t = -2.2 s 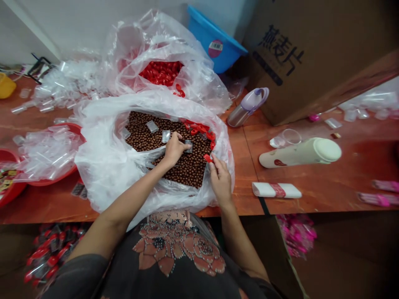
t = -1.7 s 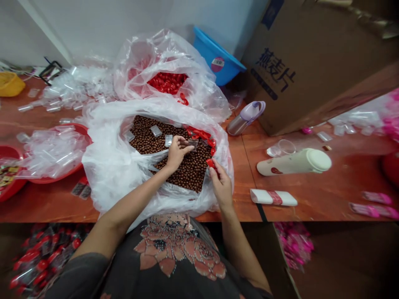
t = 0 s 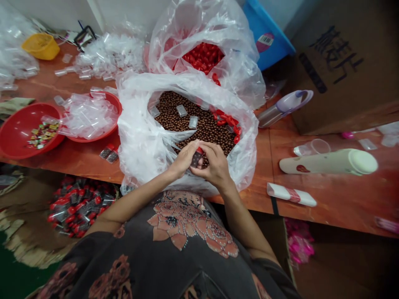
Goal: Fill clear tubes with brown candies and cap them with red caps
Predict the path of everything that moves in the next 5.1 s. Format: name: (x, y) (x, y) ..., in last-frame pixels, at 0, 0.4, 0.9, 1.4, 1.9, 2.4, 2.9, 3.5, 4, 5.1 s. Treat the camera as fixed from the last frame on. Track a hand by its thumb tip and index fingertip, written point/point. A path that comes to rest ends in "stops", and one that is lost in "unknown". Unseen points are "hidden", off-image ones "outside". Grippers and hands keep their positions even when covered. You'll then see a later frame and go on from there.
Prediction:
clear plastic tube: (198, 159) (189, 157) (194, 156) (187, 161) (157, 159) (133, 157) (112, 156) stops
red cap: (199, 150) (193, 148) (196, 148) (188, 151) hidden hidden hidden (116, 149) stops
clear plastic tube: (193, 122) (193, 122) (193, 122) (193, 122) (193, 122) (193, 122) (198, 117) (204, 139) (217, 136) (206, 147)
red cap: hidden hidden hidden hidden hidden hidden hidden (220, 129) (232, 136) (217, 137)
left hand: (198, 139)/(207, 144) (190, 140)/(200, 139) (191, 135)/(207, 147) (189, 141)/(199, 147) unknown
right hand: (190, 164)/(195, 144) (208, 152)/(209, 145) (188, 161)/(197, 140) (183, 167)/(187, 144) (183, 164)/(184, 146) (223, 136)/(218, 129) (214, 144)/(211, 143) (220, 132)/(218, 126) (237, 132)/(235, 131) (217, 141)/(216, 129)

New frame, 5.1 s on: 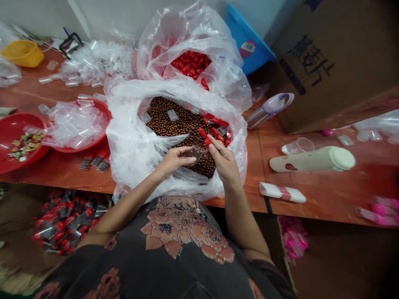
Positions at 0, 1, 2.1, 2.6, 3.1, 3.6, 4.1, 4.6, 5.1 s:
clear plastic tube: (198, 152) (194, 156) (173, 166) hidden hidden hidden hidden hidden hidden
red cap: (208, 142) (197, 148) (173, 159) hidden hidden hidden hidden hidden hidden
clear plastic tube: hidden hidden hidden hidden (207, 136) (191, 147) (204, 139) (201, 136) (191, 141)
red cap: hidden hidden hidden hidden hidden hidden (237, 135) (228, 142) (210, 137)
left hand: (197, 159)/(198, 150) (193, 156)/(193, 151) (168, 150)/(175, 150) (118, 157)/(113, 158) unknown
right hand: (208, 147)/(206, 135) (187, 166)/(196, 141) (174, 178)/(178, 152) (221, 132)/(216, 124) (211, 131)/(209, 127) (212, 132)/(213, 126) (236, 137)/(241, 129) (227, 142)/(228, 136) (208, 139)/(211, 130)

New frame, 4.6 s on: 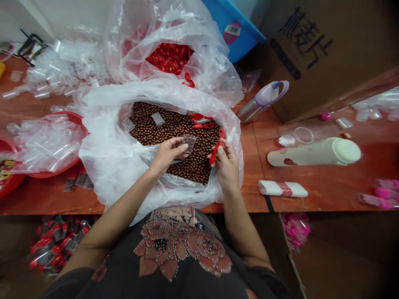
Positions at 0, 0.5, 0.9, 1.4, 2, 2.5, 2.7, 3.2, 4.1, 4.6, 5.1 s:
clear plastic tube: (188, 143) (177, 152) (180, 160) (182, 165) (180, 171) (180, 175) (180, 173) (176, 179) (172, 186) (161, 197) hidden
red cap: (219, 145) (197, 145) (196, 148) (189, 155) (182, 164) (182, 166) (182, 164) (176, 169) (172, 174) (159, 188) hidden
candy-filled tube with red cap: (81, 178) (81, 178) (81, 178) (81, 178) (81, 178) (81, 178) (81, 178) (81, 178) (81, 178) (81, 178) (90, 178)
left hand: (189, 145)/(188, 140) (178, 159)/(179, 147) (179, 166)/(181, 154) (180, 173)/(184, 159) (178, 179)/(183, 165) (179, 180)/(183, 165) (179, 180)/(181, 165) (172, 159)/(180, 162) (166, 162)/(181, 165) (154, 178)/(165, 170) (87, 177)/(81, 170)
right hand: (218, 146)/(219, 138) (196, 149)/(198, 137) (198, 151)/(195, 142) (192, 159)/(190, 151) (188, 164)/(181, 159) (186, 171)/(179, 158) (177, 180)/(179, 157) (172, 185)/(172, 165) (166, 194)/(167, 168) (158, 200)/(151, 180) (163, 187)/(156, 169)

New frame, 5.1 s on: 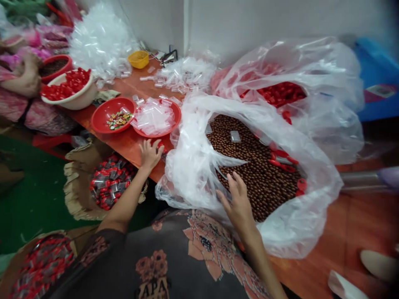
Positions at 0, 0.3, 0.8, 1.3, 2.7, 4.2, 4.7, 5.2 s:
clear plastic tube: (235, 136) (235, 136) (235, 136) (238, 130) (266, 170) (265, 172) (261, 180) (252, 183)
red cap: hidden hidden hidden hidden (283, 202) (299, 200) (296, 192) (279, 191)
left hand: (162, 148)/(159, 140) (170, 159)/(168, 150) (119, 161)/(108, 146) (233, 134)/(243, 137) (269, 175)/(269, 171) (271, 177)/(267, 169) (270, 184)/(264, 178) (256, 185)/(255, 180)
right hand: (218, 191)/(228, 174) (214, 194)/(221, 176) (219, 191)/(225, 174) (281, 168)/(275, 158) (285, 201)/(303, 190) (299, 203)/(296, 195) (294, 196)/(292, 186) (293, 193)/(294, 193)

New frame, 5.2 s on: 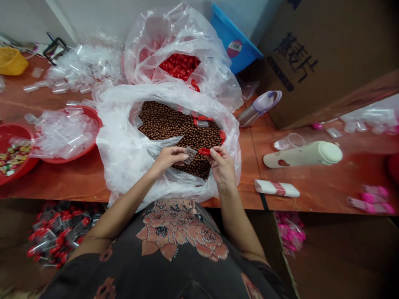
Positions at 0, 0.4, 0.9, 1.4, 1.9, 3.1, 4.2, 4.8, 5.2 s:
clear plastic tube: (190, 154) (191, 158) (190, 160) (184, 165) (183, 167) hidden hidden hidden hidden
red cap: (204, 152) (195, 151) (193, 153) (187, 157) (186, 158) hidden hidden hidden hidden
clear plastic tube: (203, 124) (203, 124) (203, 124) (203, 124) (203, 124) (198, 139) (197, 143) (202, 139) (193, 144)
red cap: (223, 135) (223, 135) (223, 135) (223, 135) (223, 135) (223, 135) (218, 135) (227, 137) (212, 137)
left hand: (189, 156)/(189, 152) (190, 161)/(190, 155) (190, 161)/(187, 155) (183, 149)/(193, 149) (182, 146)/(190, 166) unknown
right hand: (211, 149)/(214, 148) (198, 156)/(198, 149) (186, 170)/(192, 150) (189, 168)/(197, 151) (179, 178)/(184, 154) (196, 142)/(198, 133) (216, 137)/(216, 131) (224, 139)/(226, 131) (212, 140)/(211, 132)

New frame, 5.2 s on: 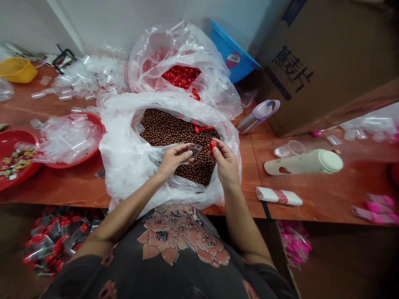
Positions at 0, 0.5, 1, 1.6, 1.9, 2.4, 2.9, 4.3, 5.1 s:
clear plastic tube: (194, 151) (186, 162) (184, 169) (185, 172) (184, 180) (180, 180) (172, 179) hidden hidden
red cap: (213, 145) (191, 156) (189, 162) (189, 162) (186, 165) (183, 170) (173, 167) hidden hidden
clear plastic tube: (140, 128) (140, 128) (140, 128) (140, 128) (140, 128) (140, 128) (140, 128) (141, 122) (180, 154)
left hand: (194, 152)/(192, 145) (188, 162)/(191, 152) (187, 169)/(191, 157) (187, 169)/(189, 159) (185, 156)/(193, 158) (175, 154)/(191, 158) (175, 156)/(186, 159) (145, 125)/(145, 121) (180, 157)/(182, 150)
right hand: (213, 147)/(212, 139) (196, 158)/(191, 150) (195, 163)/(190, 156) (184, 174)/(188, 155) (177, 183)/(180, 164) (190, 171)/(191, 164) (170, 185)/(175, 159) (194, 129)/(197, 121) (192, 136)/(185, 132)

